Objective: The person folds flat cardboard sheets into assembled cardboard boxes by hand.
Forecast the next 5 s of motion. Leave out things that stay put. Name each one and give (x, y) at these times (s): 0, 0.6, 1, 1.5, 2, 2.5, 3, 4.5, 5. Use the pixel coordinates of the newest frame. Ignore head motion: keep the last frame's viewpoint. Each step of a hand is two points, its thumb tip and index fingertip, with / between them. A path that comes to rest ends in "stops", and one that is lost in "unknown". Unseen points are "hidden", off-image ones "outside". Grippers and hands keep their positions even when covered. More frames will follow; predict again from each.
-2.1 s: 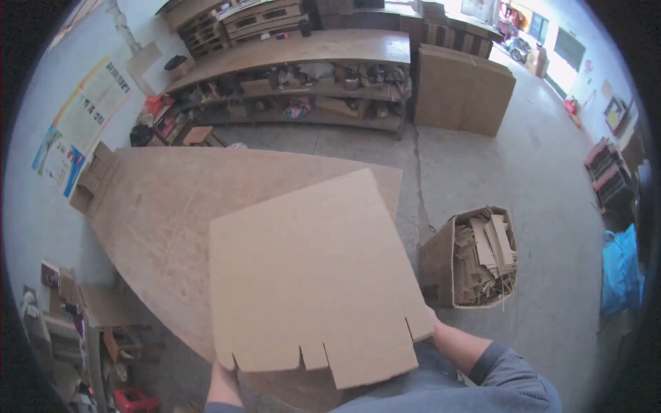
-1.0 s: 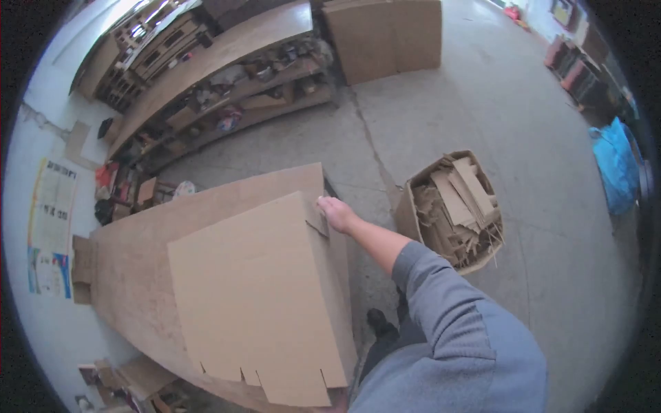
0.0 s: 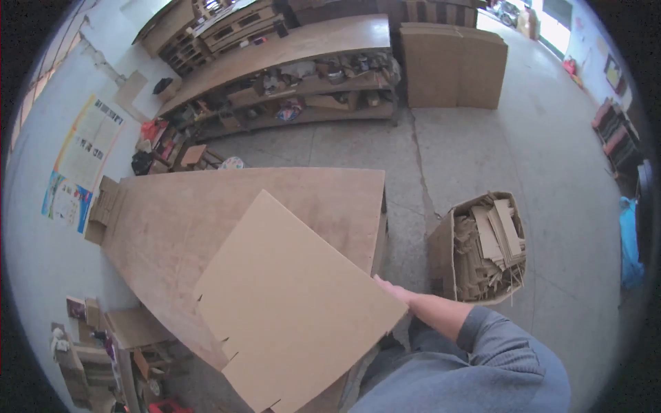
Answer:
stack of flat cardboard sheets: (292, 305) (321, 280) (320, 285) (309, 279) (297, 280) (298, 282) (315, 276) stops
cardboard scrap strip: hidden hidden hidden hidden hidden hidden hidden (376, 364) (419, 326)
left hand: (253, 384)/(266, 384) (214, 316)/(225, 313) (191, 307)/(218, 300) (197, 308)/(228, 303) (201, 353)/(207, 344) (228, 342)/(213, 330) (303, 227)/(297, 214) (308, 229)/(297, 208) (314, 228)/(303, 209)
right hand: (371, 278)/(375, 279) (379, 335)/(371, 330) (395, 339)/(374, 330) (375, 346)/(383, 328) (408, 276)/(403, 267) (386, 301)/(390, 279) (369, 387)/(371, 385) (364, 379)/(380, 384) (423, 354)/(435, 348)

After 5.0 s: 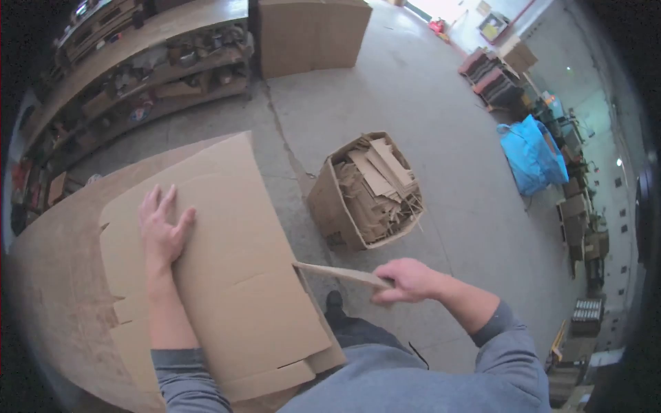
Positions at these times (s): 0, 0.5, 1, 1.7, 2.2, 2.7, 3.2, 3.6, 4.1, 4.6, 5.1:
cardboard scrap strip: (351, 276) (407, 247) (394, 225) hidden hidden hidden hidden hidden hidden hidden hidden
cardboard scrap strip: hidden hidden hidden hidden (326, 338) (326, 329) (347, 275) (413, 259) (401, 215) stops
left hand: (189, 208)/(172, 190) (183, 209)/(168, 191) stops
right hand: (372, 302)/(380, 291) (399, 255)/(404, 261) (384, 230)/(396, 228) (343, 340)/(336, 332) (330, 367)/(330, 362) (323, 354)/(339, 353) (374, 296)/(383, 288) (403, 279)/(411, 283) (362, 275)/(363, 274) (330, 360)/(333, 357) (328, 347)/(336, 350)

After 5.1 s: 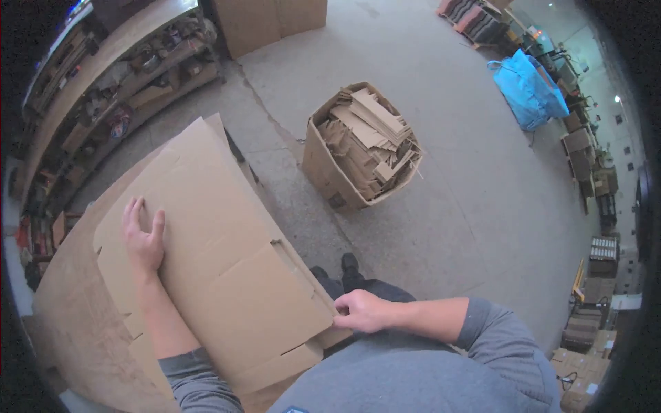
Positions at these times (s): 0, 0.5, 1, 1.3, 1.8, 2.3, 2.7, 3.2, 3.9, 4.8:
cardboard scrap strip: (320, 292) (335, 238) (388, 163) (363, 151) (363, 151) (363, 151) (363, 151) (363, 151) hidden hidden
cardboard scrap strip: hidden hidden hidden hidden (320, 292) (317, 286) (326, 273) (349, 227) (366, 145) (366, 145)
right hand: (333, 324)/(342, 324) (375, 240)/(375, 231) (399, 179)/(409, 177) (346, 280)/(350, 282) (328, 332)/(331, 322) (328, 317)/(340, 320) (343, 296)/(365, 284) (394, 250)/(404, 243) (358, 240)/(365, 243) (325, 325)/(337, 318)

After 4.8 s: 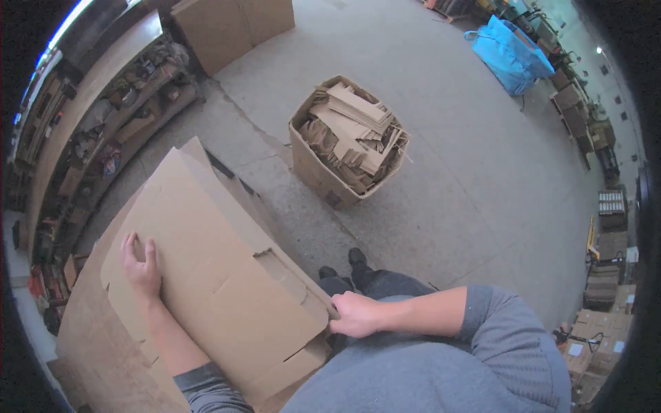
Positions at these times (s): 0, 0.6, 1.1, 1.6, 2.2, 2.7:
cardboard scrap strip: (315, 291) (325, 238) (375, 128) (360, 111) stops
cardboard scrap strip: hidden hidden hidden (314, 289) (312, 288) (319, 273)
right hand: (324, 328)/(337, 318) (350, 242)/(356, 241) (394, 143)/(403, 148) (327, 321)/(330, 316) (324, 315)/(328, 314) (334, 288)/(356, 279)

